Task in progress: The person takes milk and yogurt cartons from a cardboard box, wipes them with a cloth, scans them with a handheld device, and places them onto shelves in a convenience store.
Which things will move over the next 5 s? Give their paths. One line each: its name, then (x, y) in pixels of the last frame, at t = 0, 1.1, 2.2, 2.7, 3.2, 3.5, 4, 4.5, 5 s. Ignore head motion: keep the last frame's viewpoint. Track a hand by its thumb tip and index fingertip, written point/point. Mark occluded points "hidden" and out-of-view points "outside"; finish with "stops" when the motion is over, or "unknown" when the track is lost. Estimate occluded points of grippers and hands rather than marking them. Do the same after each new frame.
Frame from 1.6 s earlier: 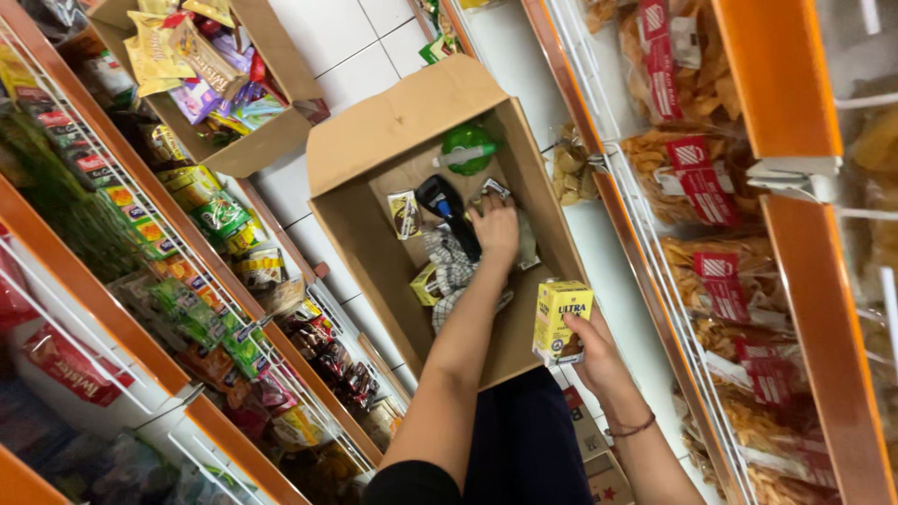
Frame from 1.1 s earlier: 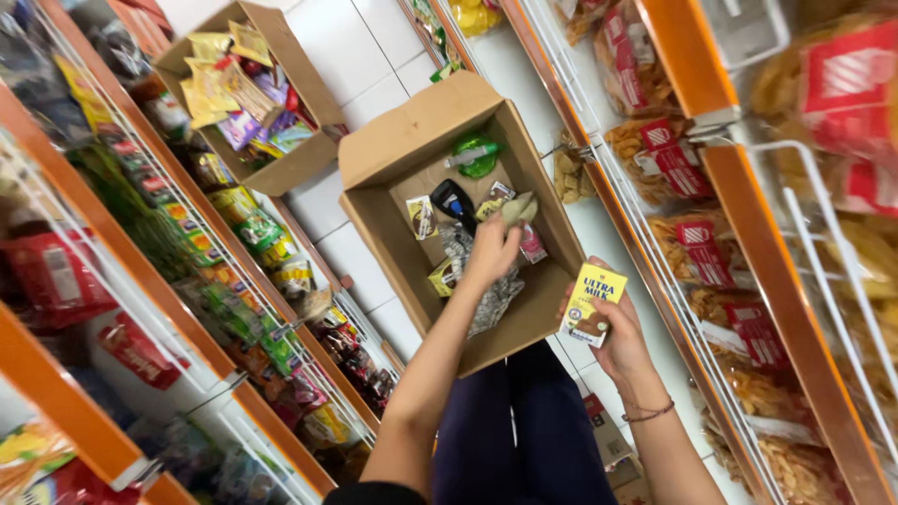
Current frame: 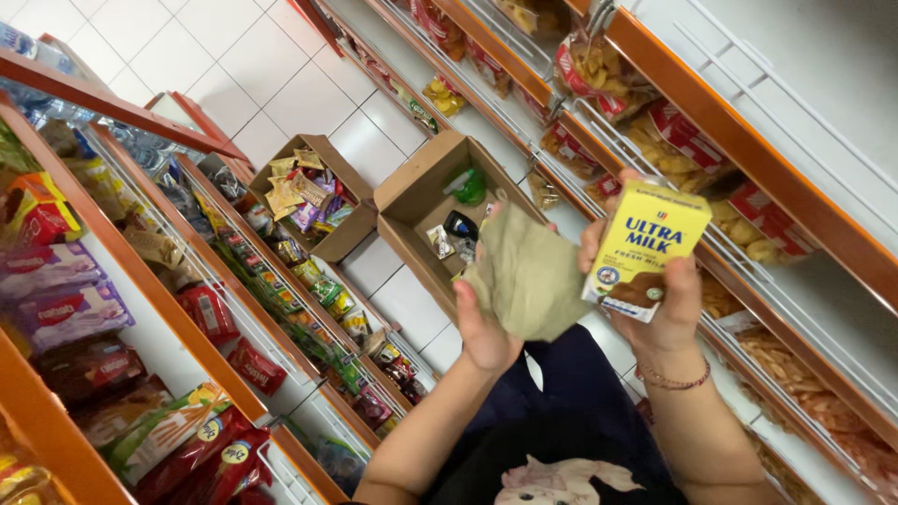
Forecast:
yellow Ultra Milk carton: (645, 250) (525, 269) (546, 214) (551, 230) (549, 234) (545, 234) (516, 219) (471, 193) (462, 201)
olive green cloth: (525, 274) (490, 257) (446, 251) (441, 247) (455, 263) stops
black and white checkered cloth: (481, 269) (481, 269) (481, 269) (481, 269) (481, 269) (486, 277) (454, 226) (426, 220) (402, 203)
left hand: (478, 282)/(513, 218) (521, 280)/(494, 216) (446, 247)/(439, 244) (449, 248)/(444, 254) (496, 277)/(459, 253) (484, 274)/(450, 262) (504, 256)/(480, 221) (479, 284)/(469, 250) (437, 256)/(397, 196)
right hand: (686, 264)/(626, 195) (536, 317)/(532, 261) (558, 207)/(532, 198) (548, 229)/(543, 224) (549, 228)/(539, 218) (542, 232)/(535, 214) (505, 231)/(484, 225) (475, 196)/(446, 181) (461, 202)/(450, 178)

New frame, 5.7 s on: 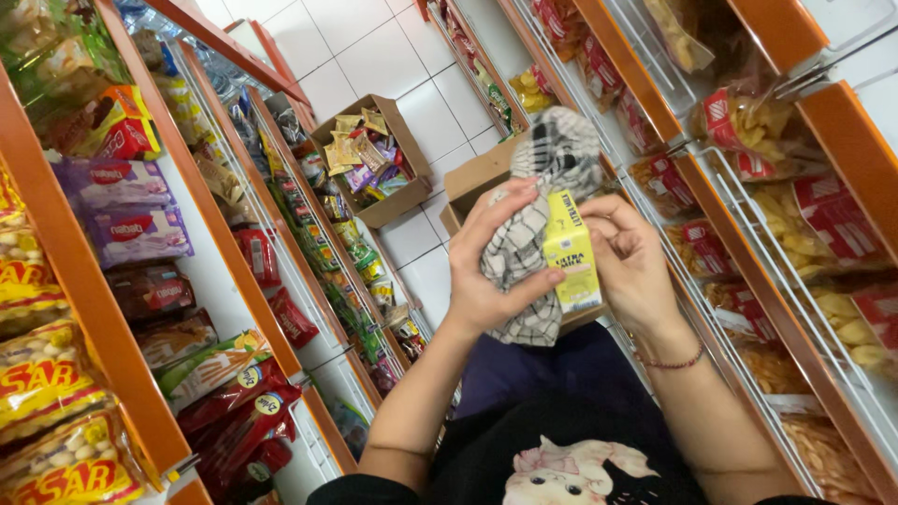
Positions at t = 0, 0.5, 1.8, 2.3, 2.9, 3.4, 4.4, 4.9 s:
yellow Ultra Milk carton: (571, 252) (646, 229) (629, 242) (622, 245) (597, 220) (603, 224) (627, 259) (654, 262)
black and white checkered cloth: (537, 231) (569, 260) stops
black handheld barcode scanner: (509, 232) (509, 232) (509, 232) (519, 225) (587, 310) (571, 307) (518, 255) (553, 259)
left hand: (563, 271)/(535, 192) (577, 307)/(583, 259) (551, 235)/(544, 236) (532, 235)/(523, 231) (598, 340)/(583, 298) (586, 336)/(567, 297) (538, 286)/(519, 256) (628, 297)/(627, 262)
right hand: (587, 231)/(572, 213) (664, 250)/(626, 207) (611, 254)/(637, 224) (609, 253)/(629, 226) (592, 224)/(596, 201) (596, 229)/(604, 207) (618, 263)/(634, 244) (661, 279)/(678, 242)

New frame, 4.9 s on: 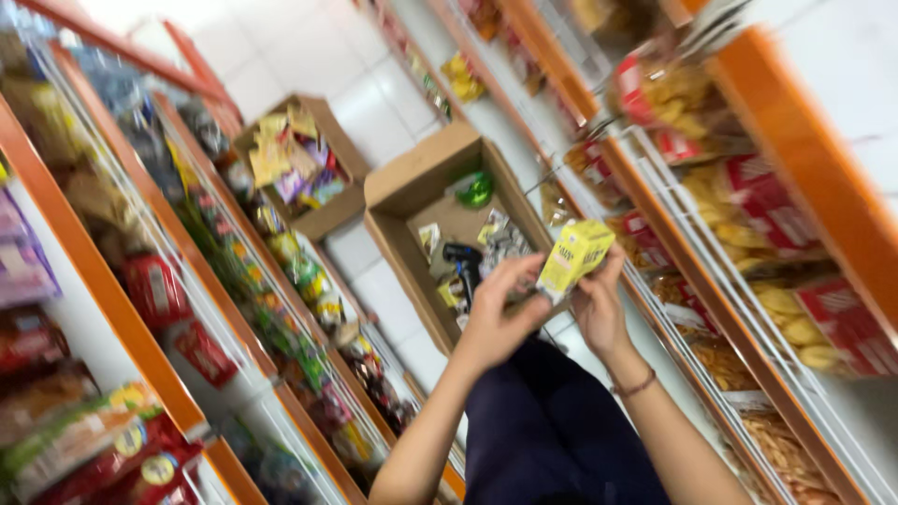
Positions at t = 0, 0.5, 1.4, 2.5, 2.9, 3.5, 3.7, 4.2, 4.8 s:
yellow Ultra Milk carton: (574, 258) (656, 300) outside outside outside stops
yellow Ultra Milk carton: (429, 238) (429, 238) (429, 238) (429, 238) (429, 238) (429, 238) (429, 238) (429, 238) (457, 236)
left hand: (542, 304)/(537, 264) (689, 411)/(721, 341) unknown
right hand: (580, 279)/(597, 234) (672, 368)/(771, 339) unknown

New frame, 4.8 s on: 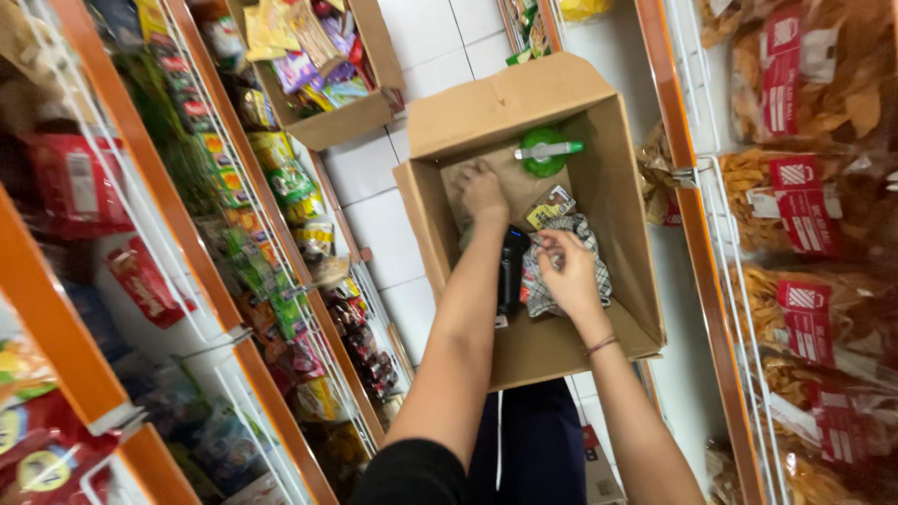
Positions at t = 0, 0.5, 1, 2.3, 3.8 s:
yellow Ultra Milk carton: (540, 259) (658, 346) hidden hidden hidden
left hand: (486, 173)/(479, 162) (648, 401)/(616, 374) unknown
right hand: (540, 251)/(539, 236) (640, 303)/(617, 280) unknown

